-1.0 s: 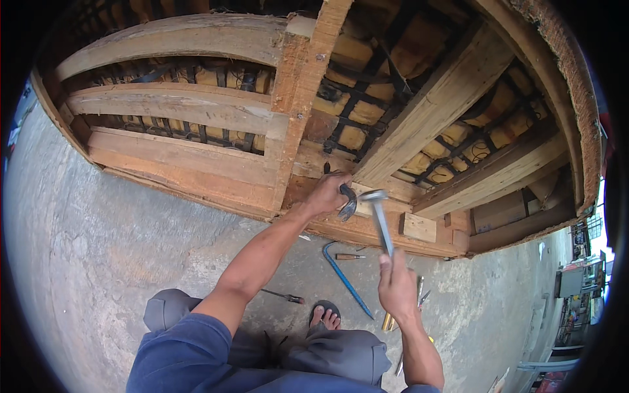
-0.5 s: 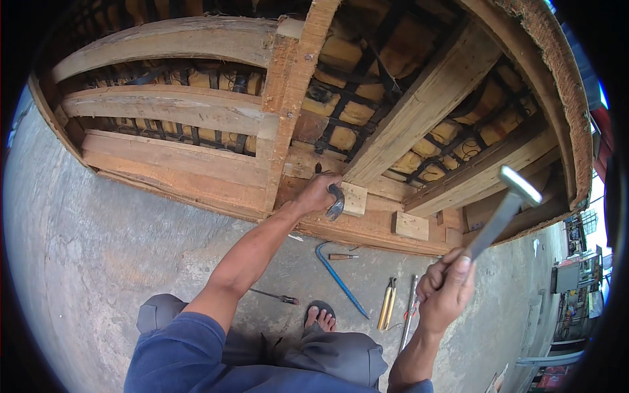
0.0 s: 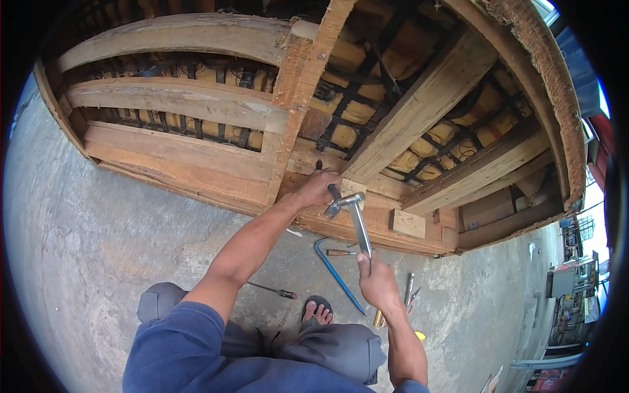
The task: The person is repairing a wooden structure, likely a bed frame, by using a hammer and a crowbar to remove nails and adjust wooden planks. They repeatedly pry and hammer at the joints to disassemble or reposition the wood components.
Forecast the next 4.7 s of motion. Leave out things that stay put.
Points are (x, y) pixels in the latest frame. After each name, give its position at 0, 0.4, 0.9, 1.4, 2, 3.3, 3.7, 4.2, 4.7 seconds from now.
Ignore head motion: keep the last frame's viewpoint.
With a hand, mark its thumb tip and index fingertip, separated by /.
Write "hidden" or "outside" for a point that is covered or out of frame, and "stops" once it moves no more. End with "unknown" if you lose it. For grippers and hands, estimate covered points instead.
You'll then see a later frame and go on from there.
steel hammer with flat metal handle: (361, 233) (367, 233) (360, 286) (358, 228) (534, 231) (354, 276) (355, 286) (358, 284) (368, 298)
dark blue crowbar with black claw: (333, 193) (334, 186) (323, 186) (324, 190) (328, 188) (287, 133) (312, 134) (310, 129) (309, 127)
left hand: (337, 188)/(333, 184) (341, 188)/(332, 186) (342, 181)/(325, 185) (336, 187)/(326, 183) (335, 186)/(328, 185) (313, 149)/(310, 139) (302, 148)/(299, 144) (310, 141)/(318, 137) (304, 142)/(310, 140)
right hand: (402, 260)/(401, 254) (369, 260)/(374, 270) (357, 302)/(352, 312) (390, 258)/(388, 259) (479, 253)/(459, 255) (353, 295)/(353, 299) (354, 305)/(355, 308) (358, 302)/(360, 306) (368, 311)/(371, 315)

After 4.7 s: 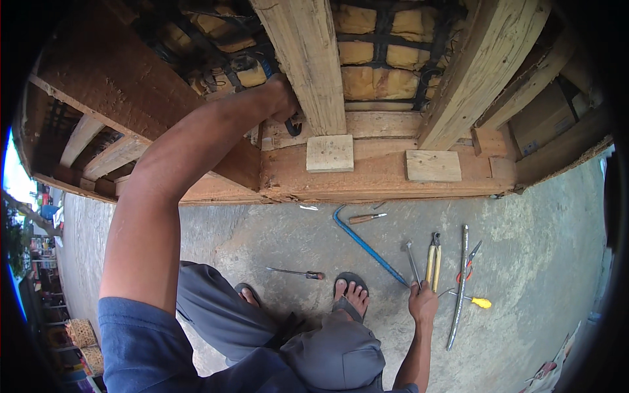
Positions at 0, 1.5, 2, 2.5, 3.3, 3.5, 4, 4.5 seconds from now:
bright blue ribbed crowbar: (366, 247) (342, 197) (336, 167) (340, 178) (352, 139) (333, 181) (343, 158) (352, 135)
dark blue crowbar with black claw: (280, 96) (288, 96) (284, 97) (287, 94) (291, 93) stops
left hand: (280, 113)/(290, 107) (278, 118)/(283, 116) (283, 116)/(286, 112) (284, 118)/(287, 114) (289, 108)/(289, 107) (293, 112)/(297, 109) (286, 114)/(293, 109) (288, 117)/(294, 112)
right hand: (415, 283)/(420, 287) (367, 210)/(383, 200) (356, 166)/(373, 154) (361, 186)/(379, 176) (363, 158)/(377, 146) (360, 171)/(372, 156) (369, 164)/(367, 148) (370, 151)/(366, 137)

